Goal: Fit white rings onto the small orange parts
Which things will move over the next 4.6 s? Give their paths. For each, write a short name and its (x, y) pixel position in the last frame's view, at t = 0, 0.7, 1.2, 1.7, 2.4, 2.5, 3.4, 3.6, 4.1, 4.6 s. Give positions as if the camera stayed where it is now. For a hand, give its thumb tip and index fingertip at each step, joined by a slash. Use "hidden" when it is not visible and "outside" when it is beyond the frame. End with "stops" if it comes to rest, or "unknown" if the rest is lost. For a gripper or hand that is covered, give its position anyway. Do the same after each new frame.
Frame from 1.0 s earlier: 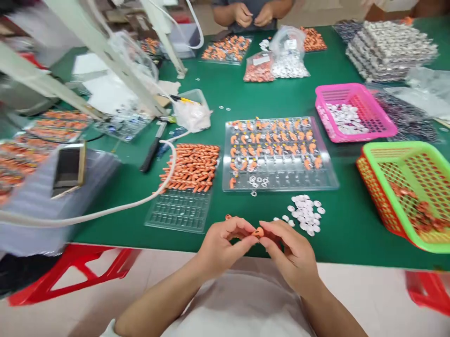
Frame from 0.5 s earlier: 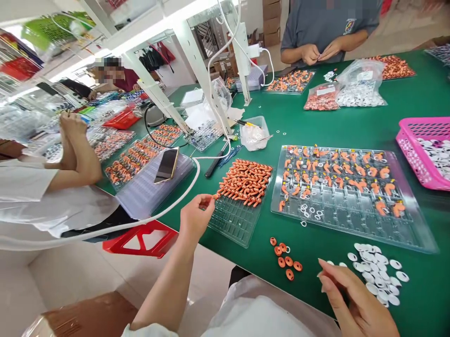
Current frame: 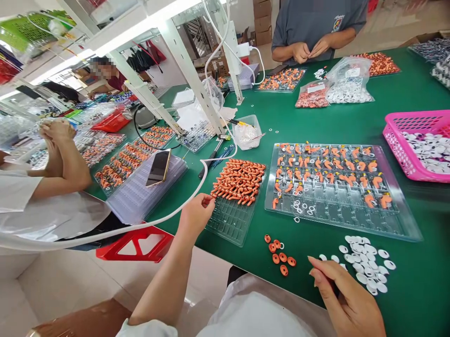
orange earbud body with yellow tab: (369, 200) (369, 200) (375, 200) (372, 211) (337, 285) (330, 283) (336, 276) (339, 278) (336, 283) (330, 282)
left hand: (214, 200)/(214, 202) (231, 207)/(225, 205) (294, 245)/(291, 238) (301, 248)/(304, 244) (333, 284)/(330, 277) (330, 282)/(326, 275) (317, 270)/(332, 274) (318, 271)/(331, 274) (317, 272)/(326, 277) (313, 269)/(315, 279)
right hand: (317, 277)/(308, 263) (369, 268)/(360, 260) (376, 192)/(377, 201) (373, 206)/(368, 212) (341, 286)/(337, 288) (337, 286)/(332, 290) (327, 278)/(327, 280) (329, 278)/(329, 283) (329, 280)/(329, 287) (326, 279)/(324, 287)

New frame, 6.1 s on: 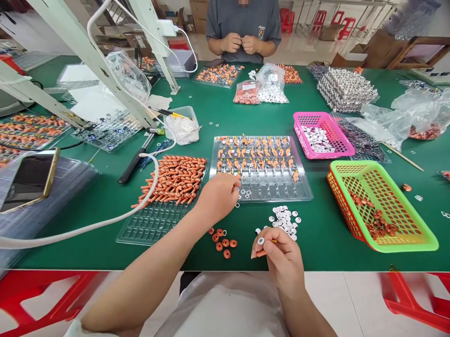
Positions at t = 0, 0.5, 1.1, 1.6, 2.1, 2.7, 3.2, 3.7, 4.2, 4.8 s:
orange earbud body with yellow tab: (261, 248) (274, 251) (268, 254) (266, 255) (266, 256) (265, 259) (265, 260) (264, 259) (264, 259) (263, 254)
small white ring: (238, 192) (271, 242) (264, 246) (262, 247) (261, 248) (260, 251) (260, 251) (258, 250) (258, 250) (258, 244)
left hand: (232, 188)/(238, 189) (263, 245)/(275, 243) (258, 245)/(267, 247) (258, 247)/(265, 248) (255, 245)/(263, 248) (257, 247)/(261, 251) (256, 248)/(263, 251) (254, 246)/(260, 250) stops
right hand: (266, 241)/(263, 249) (275, 240)/(272, 249) (265, 243)/(264, 250) (263, 244)/(262, 252) (261, 243)/(262, 252) (260, 246)/(262, 253) (260, 245)/(261, 253) (259, 245)/(260, 252) (259, 245)/(259, 253) (260, 241)/(260, 249)

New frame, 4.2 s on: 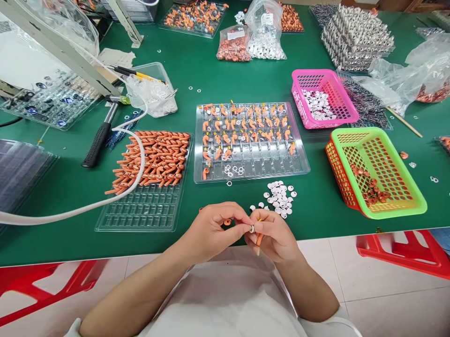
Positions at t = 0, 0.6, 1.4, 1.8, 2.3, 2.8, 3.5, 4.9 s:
orange earbud body with yellow tab: (259, 237) (258, 232) (256, 231) (257, 231) (259, 230) (260, 232) (261, 228) (258, 227)
small white ring: (252, 228) (253, 223) (250, 222) (251, 223) (252, 221) stops
left hand: (246, 225)/(254, 229) (249, 223)/(256, 226) (253, 222)/(252, 224) (254, 222)/(252, 223) (254, 221)/(257, 221) (258, 223)/(258, 223) (260, 218)/(259, 221) (254, 215)/(257, 220)
right hand: (253, 223)/(254, 231) (255, 220)/(255, 227) stops

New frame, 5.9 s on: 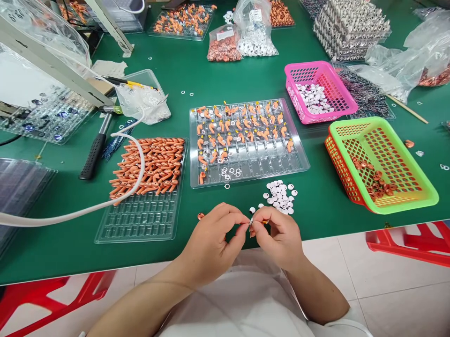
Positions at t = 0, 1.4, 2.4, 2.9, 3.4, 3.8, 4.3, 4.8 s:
orange earbud body with yellow tab: (253, 228) (254, 233) (287, 226) (269, 238) (270, 230) (279, 228) (287, 230) (270, 239)
small white ring: (251, 221) (251, 227) (282, 217) (264, 229) (263, 228) (272, 224) (287, 227) hidden
small white disc: hidden hidden hidden hidden hidden hidden (268, 197) (260, 205)
left hand: (244, 223)/(251, 226) (241, 225)/(246, 234) (249, 209)/(252, 193) (260, 233)/(268, 228) (260, 230)/(266, 232) (268, 227)/(276, 225) (265, 193)/(268, 196) (260, 201)/(261, 201)
right hand: (256, 224)/(254, 230) (254, 227)/(257, 235) (285, 215)/(284, 224) (267, 222)/(268, 234) (268, 232)/(265, 231) (280, 227)/(278, 234) (289, 228)/(290, 233) (271, 238)/(269, 245)

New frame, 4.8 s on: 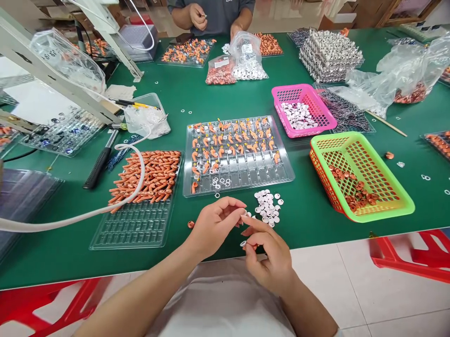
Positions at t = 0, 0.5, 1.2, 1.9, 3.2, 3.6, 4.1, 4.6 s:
orange earbud body with yellow tab: (251, 246) (239, 244) (237, 230) (236, 233) (233, 234) (234, 232) (231, 239) (234, 240)
small white disc: (244, 213) (228, 225) (231, 230) hidden (227, 234) (229, 231) (231, 234) (233, 236)
left hand: (244, 209)/(245, 210) (229, 229)/(235, 222) (230, 231)/(234, 230) (227, 235)/(235, 234) (222, 232)/(227, 239) (227, 232)/(231, 232) (227, 232)/(229, 233) (231, 237)/(238, 233)
right hand: (253, 246)/(249, 251) (241, 242)/(237, 250) (238, 231)/(238, 238) (236, 235)/(236, 240) (234, 241)/(227, 227) (235, 236)/(231, 224) (236, 244)/(234, 227) (236, 242)/(235, 241)

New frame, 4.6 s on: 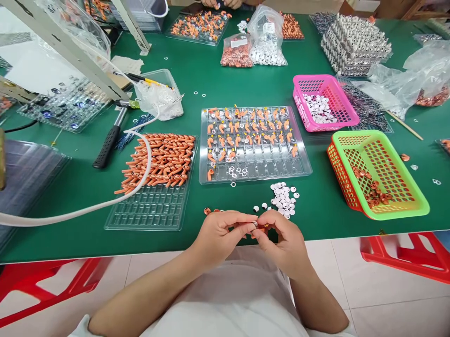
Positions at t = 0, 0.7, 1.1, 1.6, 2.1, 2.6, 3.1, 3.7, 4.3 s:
small white disc: (255, 225) (259, 229) (253, 235) (250, 231) (256, 220) (255, 218) hidden hidden hidden
round orange cap: hidden (232, 221) (243, 206) (248, 211) (251, 218) (251, 219) stops
left hand: (254, 225)/(261, 222) (231, 221)/(238, 222) (242, 208)/(247, 202) (249, 218)/(256, 207) (252, 223)/(257, 215) (251, 222)/(261, 217) (250, 219)/(261, 217) (248, 221)/(257, 218) (247, 221)/(252, 219)
right hand: (258, 230)/(258, 230) (266, 232)/(262, 238) (258, 238)/(252, 238) (258, 237)/(251, 238) (260, 223)/(261, 230) (258, 219)/(260, 229) (256, 219)/(260, 228) (252, 221)/(254, 227) (254, 221)/(256, 230)

